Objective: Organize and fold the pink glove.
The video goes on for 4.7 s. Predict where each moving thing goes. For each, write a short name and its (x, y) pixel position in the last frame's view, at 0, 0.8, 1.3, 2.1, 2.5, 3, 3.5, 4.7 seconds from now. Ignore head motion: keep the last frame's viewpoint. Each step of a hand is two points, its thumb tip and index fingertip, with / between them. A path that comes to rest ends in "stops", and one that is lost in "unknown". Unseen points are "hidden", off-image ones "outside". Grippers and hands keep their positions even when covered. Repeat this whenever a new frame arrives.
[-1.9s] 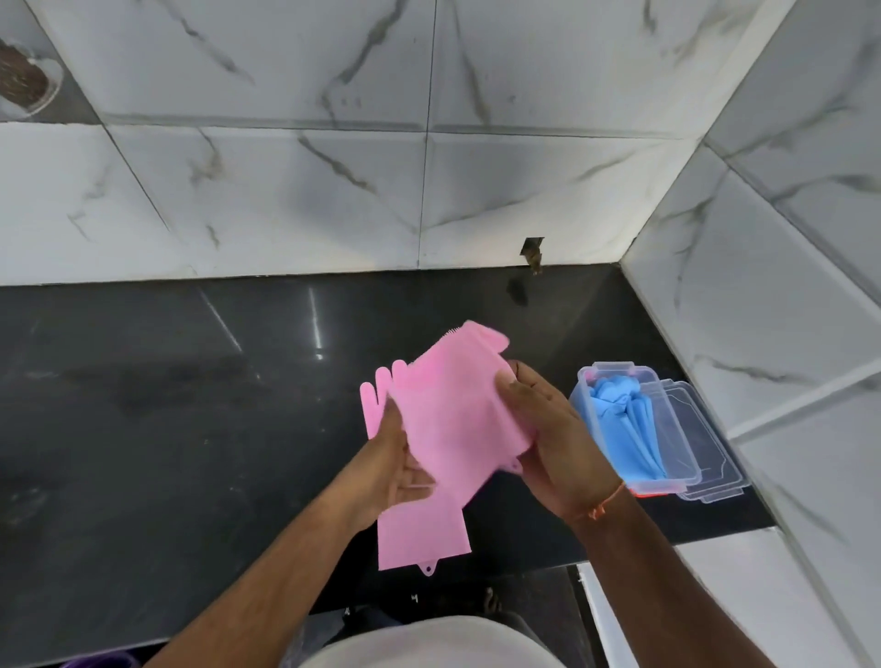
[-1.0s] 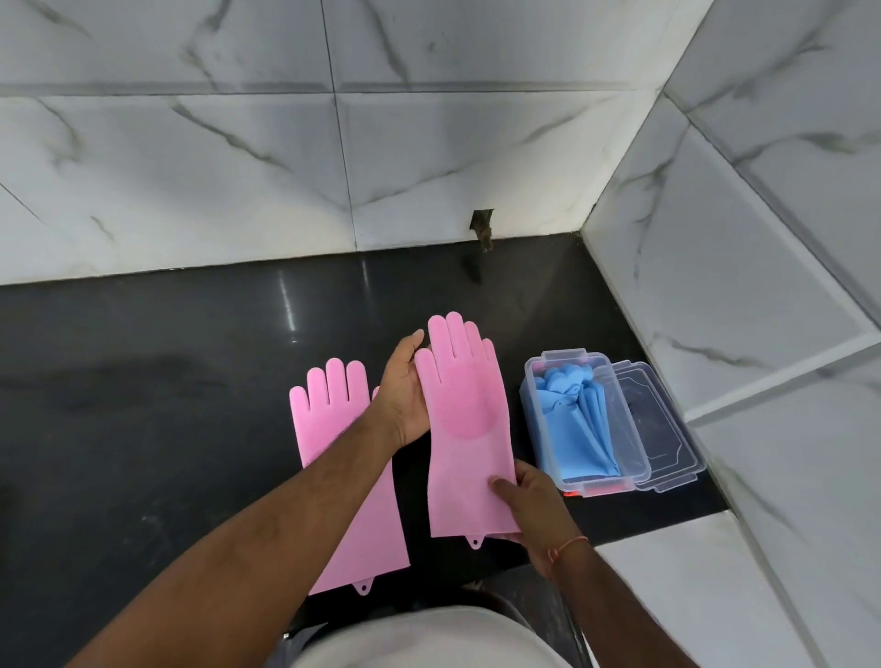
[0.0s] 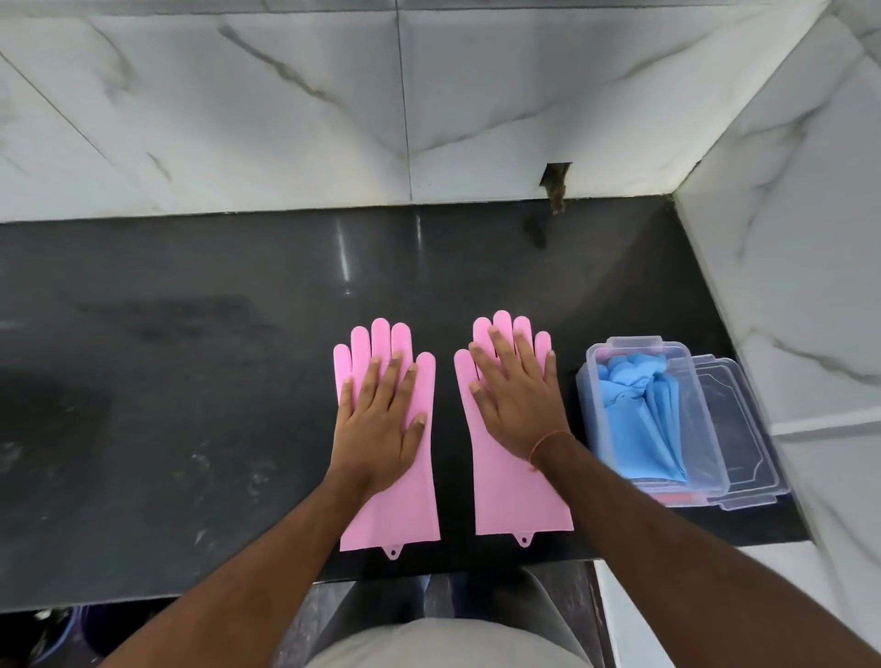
pink rubber glove: (515, 448) (515, 448) (515, 448) (515, 448) (504, 454) (480, 437) (383, 446) (371, 451)
left hand: (418, 409)/(407, 360) (420, 409)/(408, 363) (399, 412)/(380, 365) (488, 425)/(500, 391) (558, 400)/(537, 344) (474, 354)/(485, 347) (343, 367)/(338, 390) (306, 381)/(303, 374)
right hand: (480, 380)/(479, 343) (469, 373)/(476, 334) (476, 393)/(487, 344) (512, 499)/(550, 458) (514, 516)/(559, 483) (486, 524)/(489, 509) (389, 539)/(377, 519) (385, 533)/(372, 502)

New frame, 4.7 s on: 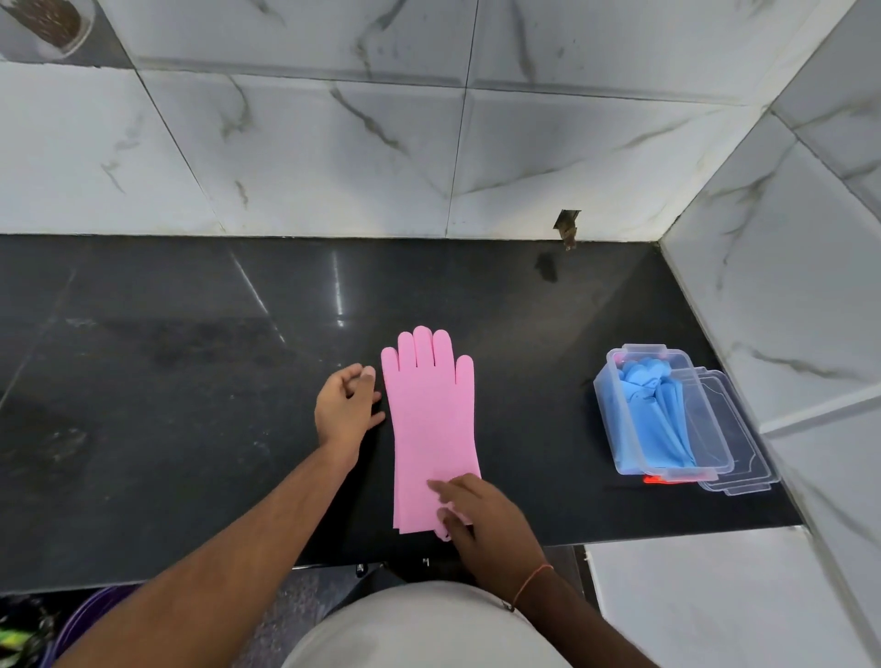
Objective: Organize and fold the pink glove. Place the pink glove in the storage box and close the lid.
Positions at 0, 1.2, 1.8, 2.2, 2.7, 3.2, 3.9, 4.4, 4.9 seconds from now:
pink rubber glove: (432, 430) (434, 435) (428, 463) (428, 410) (426, 419) (440, 410) (647, 403) (637, 414) (615, 416)
pink rubber glove: hidden hidden hidden (416, 408) (418, 413) (438, 402) (684, 402) (697, 411) hidden
left hand: (368, 372)/(361, 369) (388, 487)/(406, 453) (386, 508)/(399, 509) (385, 408)/(386, 413) (403, 420)/(377, 399) (437, 400)/(428, 376) (646, 379)/(638, 359) (648, 374)/(630, 337) (652, 373)/(698, 382)
right hand: (445, 505)/(430, 479) (488, 512)/(465, 475) (478, 515)/(460, 510) (461, 400)/(461, 403) (438, 423)/(479, 409) (459, 407)/(466, 398) (700, 397)/(706, 390) (699, 410)/(728, 383) (679, 417)/(692, 390)

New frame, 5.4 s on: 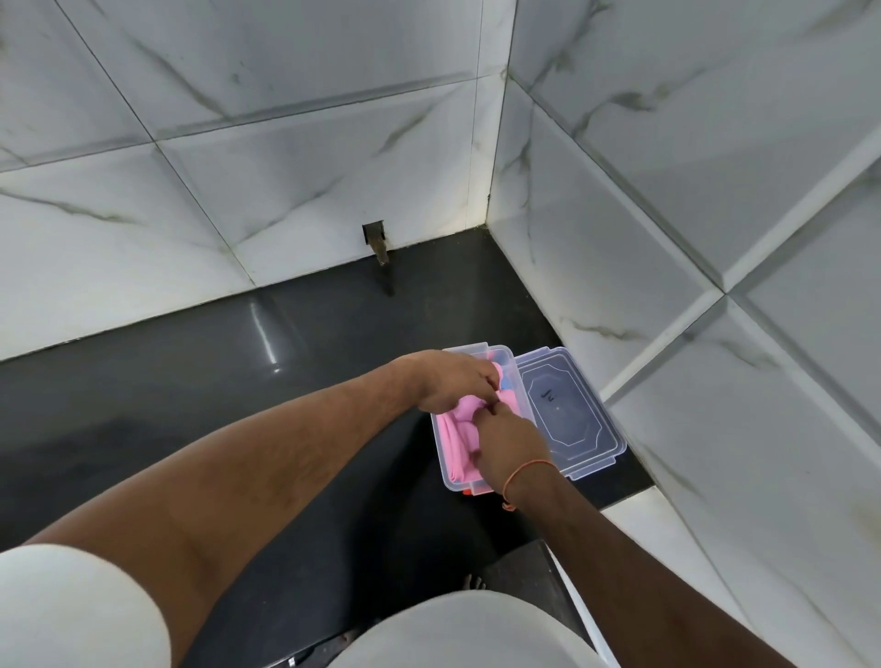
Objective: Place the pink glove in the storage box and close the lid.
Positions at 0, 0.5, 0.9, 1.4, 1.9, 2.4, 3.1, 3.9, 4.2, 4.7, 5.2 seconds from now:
pink rubber glove: (463, 435) (446, 422) (330, 447) (297, 457) stops
clear plastic storage box: (482, 420) (446, 417) (333, 445) (298, 458) stops
clear plastic lid: (564, 413) (564, 413) (564, 413) (564, 413) (564, 413) (542, 409) (542, 417) (328, 386) (297, 448) (292, 462) (301, 461)
left hand: (463, 403)/(491, 400) (424, 416)/(448, 391) (314, 459)/(315, 430) (216, 468)/(209, 426) (227, 437)/(227, 389) (477, 364)/(481, 324) (491, 368)/(499, 377) (215, 400)/(243, 365) (226, 463)/(216, 440) (227, 483)/(212, 474) (234, 478)/(230, 472)
right hand: (473, 436)/(477, 405) (468, 426)/(463, 408) (360, 432)/(352, 420) (341, 430)/(340, 385) (356, 428)/(369, 379) (556, 454)/(585, 425) (589, 468)/(597, 455) (422, 387)/(411, 385) (371, 429)/(381, 413) (362, 435)/(369, 429) (358, 435)/(377, 430)

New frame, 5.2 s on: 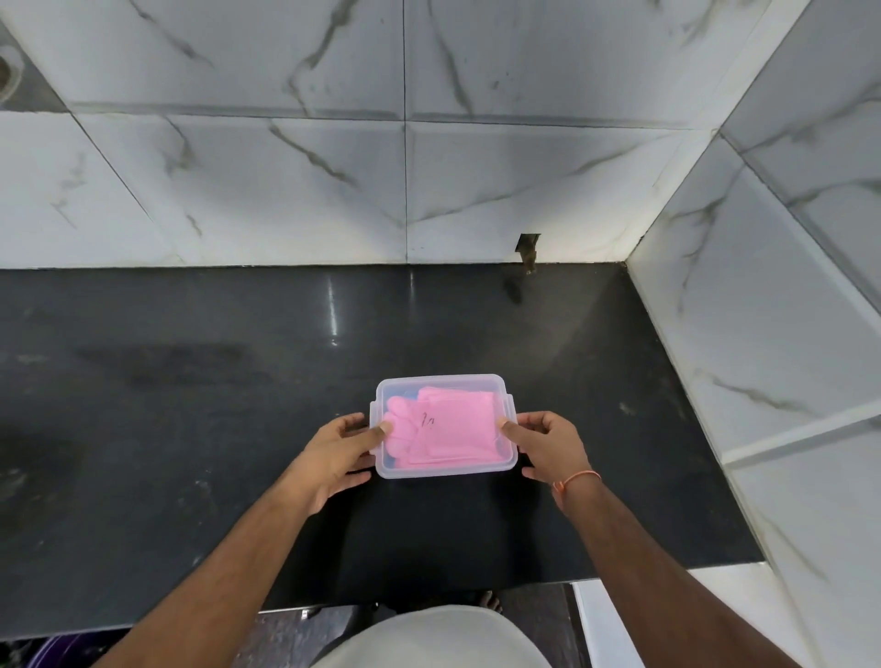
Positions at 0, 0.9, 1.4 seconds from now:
left hand: (390, 421)/(374, 415) (387, 417)/(363, 383) (434, 406)/(423, 358)
right hand: (500, 418)/(513, 419) (499, 417)/(519, 386) (467, 408)/(476, 362)

